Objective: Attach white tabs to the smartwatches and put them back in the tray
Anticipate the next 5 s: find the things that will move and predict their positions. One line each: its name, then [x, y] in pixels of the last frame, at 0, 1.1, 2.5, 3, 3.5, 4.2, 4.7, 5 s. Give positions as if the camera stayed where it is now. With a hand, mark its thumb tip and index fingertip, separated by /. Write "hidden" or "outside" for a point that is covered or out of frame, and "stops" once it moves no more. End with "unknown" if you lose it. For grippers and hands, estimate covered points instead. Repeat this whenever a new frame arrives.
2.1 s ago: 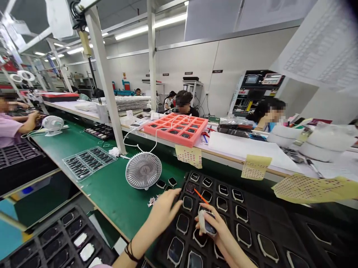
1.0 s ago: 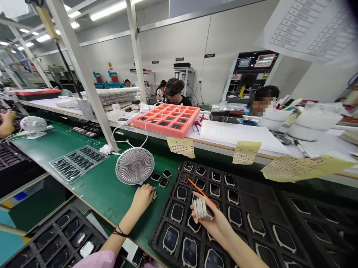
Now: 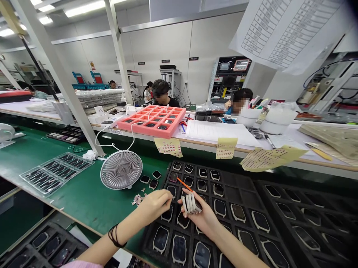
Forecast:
stack of silver smartwatches: [191, 203] [193, 206] [188, 212] [191, 216] [187, 224] [186, 220] stops
left hand: [167, 199]/[172, 201] [180, 208]/[185, 213] [140, 193]/[144, 194] [179, 217]/[185, 221] [182, 227]/[179, 216] [145, 197]/[144, 197] [148, 196]/[147, 199] [175, 215]/[178, 216]
right hand: [192, 192]/[182, 190] [192, 194]/[181, 188] [186, 198]/[178, 193] [187, 201]/[173, 198] [182, 211]/[173, 214] [183, 205]/[174, 200] stops

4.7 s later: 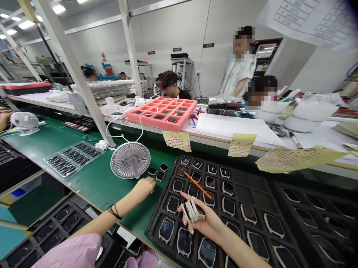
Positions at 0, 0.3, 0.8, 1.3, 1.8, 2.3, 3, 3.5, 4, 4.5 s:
stack of silver smartwatches: [193, 211] [194, 212] [195, 214] [192, 214] [193, 214] [193, 212] [199, 202] [207, 200] [209, 196] [211, 196]
left hand: [155, 187]/[154, 190] [181, 209]/[185, 210] [184, 213]/[190, 215] [194, 215]/[187, 203] [150, 188]/[150, 189] [148, 188]/[149, 190] [180, 188]/[182, 187] [206, 192]/[208, 192] [207, 192]/[209, 192] [212, 219]/[206, 188]
right hand: [191, 197]/[180, 192] [191, 197]/[179, 192] [189, 198]/[176, 196] [188, 197]/[178, 207] [190, 199]/[180, 195] [191, 198]/[180, 193] [200, 192]/[196, 181] [209, 194]/[210, 180] [208, 192]/[211, 180] [211, 190]/[212, 179]

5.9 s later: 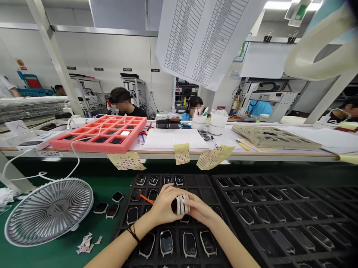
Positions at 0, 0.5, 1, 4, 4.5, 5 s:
stack of silver smartwatches: [181, 205] [180, 205] [186, 198] hidden hidden [186, 199]
silver smartwatch: hidden hidden [162, 188] hidden hidden [116, 223]
left hand: [183, 212]/[187, 195] [185, 218]/[186, 195] [168, 179]/[166, 181] outside/[156, 259] unknown
right hand: [183, 200]/[177, 191] [178, 206]/[178, 200] [182, 195]/[183, 190] unknown

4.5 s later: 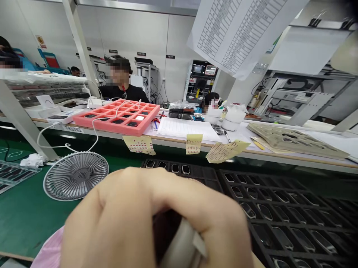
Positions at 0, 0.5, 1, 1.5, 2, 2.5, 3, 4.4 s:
stack of silver smartwatches: hidden [192, 185] [212, 175] [209, 174] [207, 173] hidden hidden hidden
silver smartwatch: hidden [144, 185] [196, 167] hidden hidden hidden hidden hidden

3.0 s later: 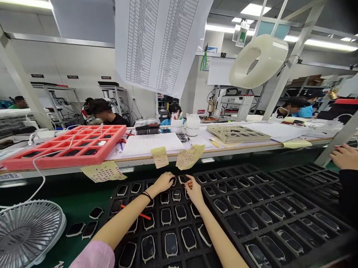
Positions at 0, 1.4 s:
left hand: [172, 180]/[176, 178] [153, 226]/[155, 227]
right hand: [186, 184]/[185, 176] [169, 198]/[165, 196]

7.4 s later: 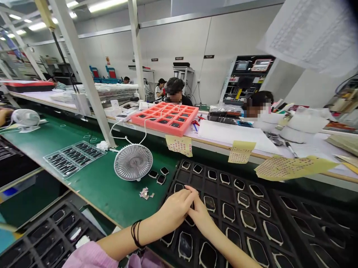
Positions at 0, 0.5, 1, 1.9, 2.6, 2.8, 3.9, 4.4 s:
stack of silver and purple smartwatches: [187, 199] [189, 196] [190, 198] [187, 219] [189, 212] [188, 212] [189, 210] [191, 209]
left hand: [180, 210]/[198, 196] [152, 195]/[154, 193] [158, 193]/[160, 194] [178, 226]/[177, 220] [144, 195]/[145, 195] [145, 194]/[146, 193] [149, 195]/[149, 195] [160, 195]/[164, 193]
right hand: [182, 205]/[183, 187] [190, 186]/[183, 186] [192, 187]/[183, 186] [184, 209]/[173, 203] [186, 200]/[178, 189] [185, 199]/[177, 190] [188, 198]/[180, 189] [190, 197]/[179, 189]

